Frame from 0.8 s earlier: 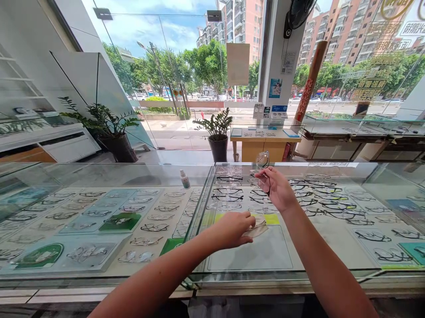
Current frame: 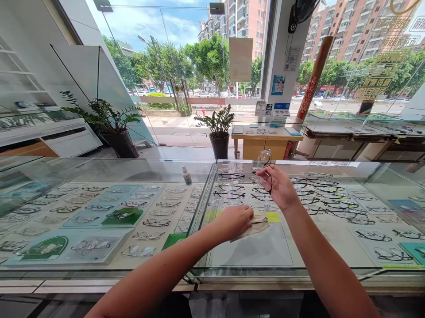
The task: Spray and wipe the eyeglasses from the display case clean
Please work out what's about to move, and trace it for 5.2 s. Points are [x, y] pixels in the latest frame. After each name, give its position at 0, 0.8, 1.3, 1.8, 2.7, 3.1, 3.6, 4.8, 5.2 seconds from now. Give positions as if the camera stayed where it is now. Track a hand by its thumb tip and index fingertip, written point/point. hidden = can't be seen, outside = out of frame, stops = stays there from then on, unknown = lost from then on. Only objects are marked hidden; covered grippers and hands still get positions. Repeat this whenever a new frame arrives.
black half-rim eyeglasses: [266, 170] [266, 170] [257, 177] [243, 185] [242, 184] [260, 149] [254, 153] [251, 159] [252, 153]
beige cleaning cloth: [256, 224] [250, 227] [223, 174] [231, 178] [233, 182] [249, 145] [242, 148] [236, 151] [239, 146]
left hand: [249, 226]/[250, 221] [255, 220]/[249, 215] [226, 173]/[222, 169] [231, 189]/[232, 176] [239, 178]/[228, 172] [249, 139]/[244, 140] [251, 144]/[234, 139] [248, 139]/[242, 147] [252, 149]/[247, 146]
right hand: [267, 167]/[269, 170] [268, 167]/[269, 170] [256, 174]/[259, 178] [242, 184]/[244, 187] [239, 184]/[241, 187] [256, 148]/[259, 150] [249, 152]/[253, 156] [245, 154]/[251, 160] [249, 151]/[253, 157]

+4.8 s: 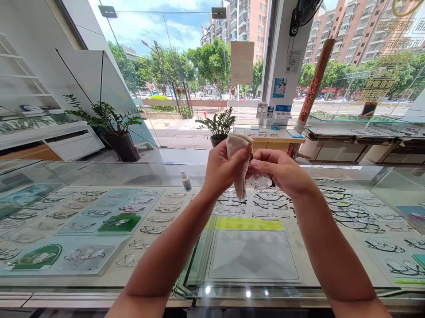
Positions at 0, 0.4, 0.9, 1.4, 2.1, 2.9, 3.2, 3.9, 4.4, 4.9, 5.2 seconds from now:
black half-rim eyeglasses: [255, 168] [256, 161] [257, 158] [256, 158] [252, 157] [251, 159] [247, 157] [251, 158] [248, 158] [247, 159] [252, 160]
beige cleaning cloth: [239, 161] [243, 155] [245, 151] [243, 157] [241, 155] [240, 155] [236, 152] [239, 156] [237, 157] [236, 156] [241, 154]
left hand: [252, 146]/[245, 154] [257, 158]/[251, 152] [256, 153]/[249, 151] [247, 148]/[245, 150] [250, 146]/[246, 150] [237, 141]/[239, 154] [242, 141]/[239, 150] [234, 138]/[237, 151] [234, 135]/[237, 150] [234, 135]/[237, 152] [249, 150]/[246, 148]
right hand: [249, 163]/[255, 169] [253, 159]/[257, 165] [255, 155]/[260, 164] [254, 158]/[256, 162] [248, 162]/[247, 163] [248, 164]/[248, 168] [242, 160]/[240, 163] [245, 160]/[246, 166] [244, 161]/[244, 166] [244, 162]/[243, 166] [248, 161]/[245, 163]

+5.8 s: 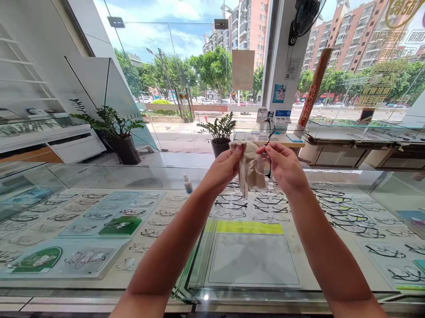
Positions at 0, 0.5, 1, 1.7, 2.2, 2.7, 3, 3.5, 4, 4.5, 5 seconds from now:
beige cleaning cloth: [251, 168] [255, 174] [251, 178] [251, 174] [246, 180] [247, 179] [251, 177] [249, 178] [252, 179] [256, 175] [255, 180]
left hand: [243, 145]/[251, 155] [252, 154]/[258, 169] [260, 156]/[261, 167] [262, 155]/[265, 153] [255, 150]/[265, 157] [257, 151]/[265, 158] [264, 170]/[265, 163] [263, 165]/[264, 166] [264, 168]/[266, 168] stops
right hand: [266, 148]/[266, 149] [264, 145]/[261, 149] [261, 149]/[261, 150] [262, 146]/[258, 150] [262, 148]/[258, 152] [260, 147]/[256, 152] [264, 145]/[258, 149] stops

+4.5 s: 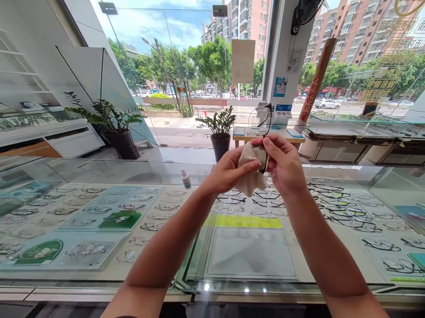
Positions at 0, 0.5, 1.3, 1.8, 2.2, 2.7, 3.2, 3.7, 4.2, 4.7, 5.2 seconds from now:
black half-rim eyeglasses: [263, 137] [263, 138] [259, 139] [262, 140] [282, 135] [302, 135] [299, 141] [267, 156] [260, 159] [244, 135] [243, 135]
beige cleaning cloth: [252, 170] [251, 174] [246, 177] [252, 170] [260, 179] [283, 234] [261, 240] stops
left hand: [262, 164]/[261, 160] [260, 165]/[262, 161] [253, 144]/[259, 157] [251, 145]/[262, 149] [262, 154]/[268, 162] [289, 238]/[283, 244] [275, 210]/[267, 210] [268, 186]/[261, 131] [261, 179]/[257, 140] [239, 144]/[217, 120] [241, 143]/[217, 124]
right hand: [263, 138]/[260, 143] [262, 138]/[259, 143] [255, 141]/[253, 146] [258, 145]/[256, 151] [277, 136]/[275, 143] [304, 134]/[302, 140] [300, 142]/[299, 150] [275, 164]/[277, 174] [276, 167]/[275, 178] [260, 149]/[271, 128] [261, 146]/[270, 128]

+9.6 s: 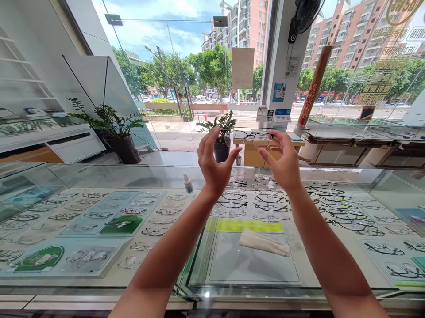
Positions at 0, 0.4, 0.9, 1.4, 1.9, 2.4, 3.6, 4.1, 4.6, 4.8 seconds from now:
black half-rim eyeglasses: [247, 139] [245, 141] [248, 145] [250, 148] [254, 157] [286, 152] hidden hidden hidden hidden
left hand: [241, 150]/[221, 130] [239, 147]/[222, 131] [241, 149]/[227, 130] [252, 161]/[245, 137] [255, 168]/[243, 136] [251, 167]/[241, 132] [237, 169]/[238, 169] stops
right hand: [261, 150]/[269, 132] [258, 152]/[264, 133] [275, 142]/[265, 139] [260, 157]/[259, 158] [258, 161]/[258, 162] [287, 152]/[288, 152] unknown

